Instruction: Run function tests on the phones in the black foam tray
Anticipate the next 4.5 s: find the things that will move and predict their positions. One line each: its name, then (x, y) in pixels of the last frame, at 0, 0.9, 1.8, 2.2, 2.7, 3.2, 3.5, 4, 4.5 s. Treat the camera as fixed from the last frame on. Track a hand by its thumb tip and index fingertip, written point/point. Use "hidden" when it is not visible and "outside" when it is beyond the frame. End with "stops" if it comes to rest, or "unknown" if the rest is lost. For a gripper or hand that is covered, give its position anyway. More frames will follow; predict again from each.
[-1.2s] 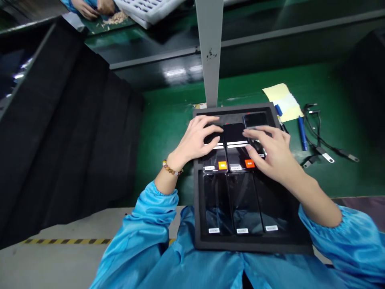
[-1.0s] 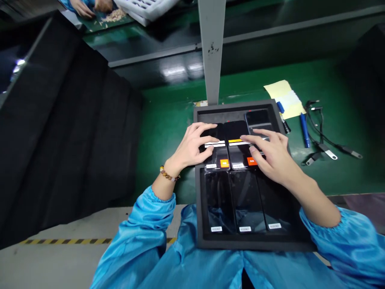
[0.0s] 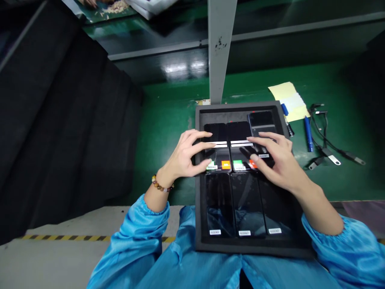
black smartphone with white label: (217, 148) (216, 133) (217, 148) (214, 150) stops
black smartphone with white label: (242, 146) (254, 128) (243, 146) stops
left hand: (211, 161)/(216, 148) (219, 146)/(204, 122) (220, 173)/(218, 152) (209, 175)/(211, 162) (207, 141)/(209, 141) (205, 147)/(210, 147) (202, 140)/(210, 138) (223, 135)/(229, 137) (223, 132)/(225, 136)
right hand: (253, 159)/(248, 141) (260, 145)/(254, 116) (251, 168)/(244, 150) (258, 170)/(245, 159) (265, 153)/(253, 144) (265, 153)/(253, 144) (257, 151)/(256, 135) (236, 145)/(247, 127) (230, 145)/(244, 125)

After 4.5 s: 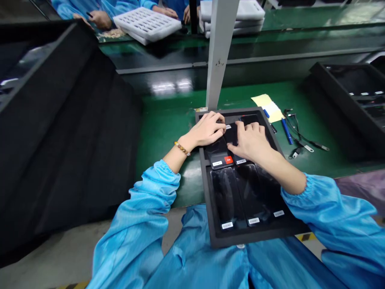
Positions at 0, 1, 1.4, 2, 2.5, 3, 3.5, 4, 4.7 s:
left hand: (223, 131)/(223, 135) (225, 137)/(223, 140) (210, 118)/(217, 122) (209, 131)/(211, 125) (204, 133)/(212, 140) (204, 132)/(211, 136) (206, 135)/(211, 137) (210, 141)/(214, 141) (214, 140)/(213, 126)
right hand: (228, 143)/(238, 126) (223, 140)/(242, 122) (235, 133)/(245, 117) (258, 143)/(250, 131) (254, 136)/(243, 130) (251, 135)/(240, 128) (250, 135)/(240, 128) (251, 137)/(240, 134) (254, 141)/(245, 142)

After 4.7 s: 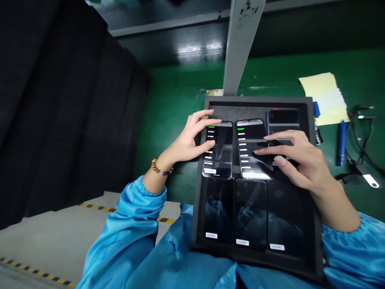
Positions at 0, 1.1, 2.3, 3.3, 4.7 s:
short black USB adapter cable: (366, 144) (353, 149) (356, 180) (291, 183) (291, 183)
left hand: (217, 144)/(221, 122) (216, 147)/(221, 123) (238, 137)/(241, 124) (279, 122)/(271, 115) (281, 122)/(271, 117)
right hand: (275, 158)/(260, 154) (368, 124)/(357, 116) (318, 191)/(327, 188) (265, 192)/(270, 193) (267, 191)/(266, 190)

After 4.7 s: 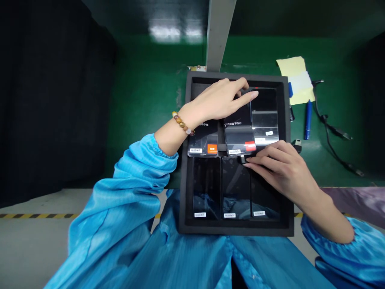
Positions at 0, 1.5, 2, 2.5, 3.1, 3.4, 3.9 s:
short black USB adapter cable: (271, 154) (265, 162) stops
black adapter cable with silver USB drive: (322, 116) (325, 118) (305, 134) (257, 173) (221, 168) (225, 168) (230, 167)
left hand: (263, 94)/(253, 94) (259, 72)/(237, 94) (222, 73)/(214, 89) (210, 96)/(210, 104) (210, 98)/(212, 105) (210, 97)/(212, 105) (209, 97)/(212, 101)
right hand: (249, 165)/(249, 164) (319, 78)/(321, 89) unknown

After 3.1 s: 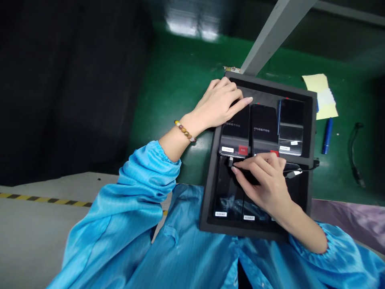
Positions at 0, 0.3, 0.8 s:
black adapter cable with silver USB drive: (265, 169) (270, 169) (275, 169)

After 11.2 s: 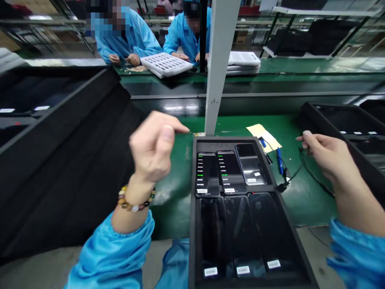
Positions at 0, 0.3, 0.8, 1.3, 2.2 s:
black adapter cable with silver USB drive: (297, 170) (285, 157) stops
right hand: (301, 133)/(297, 145) (286, 132)/(285, 130) (249, 178)/(236, 171) (236, 189)/(237, 167) (244, 203)/(242, 196)

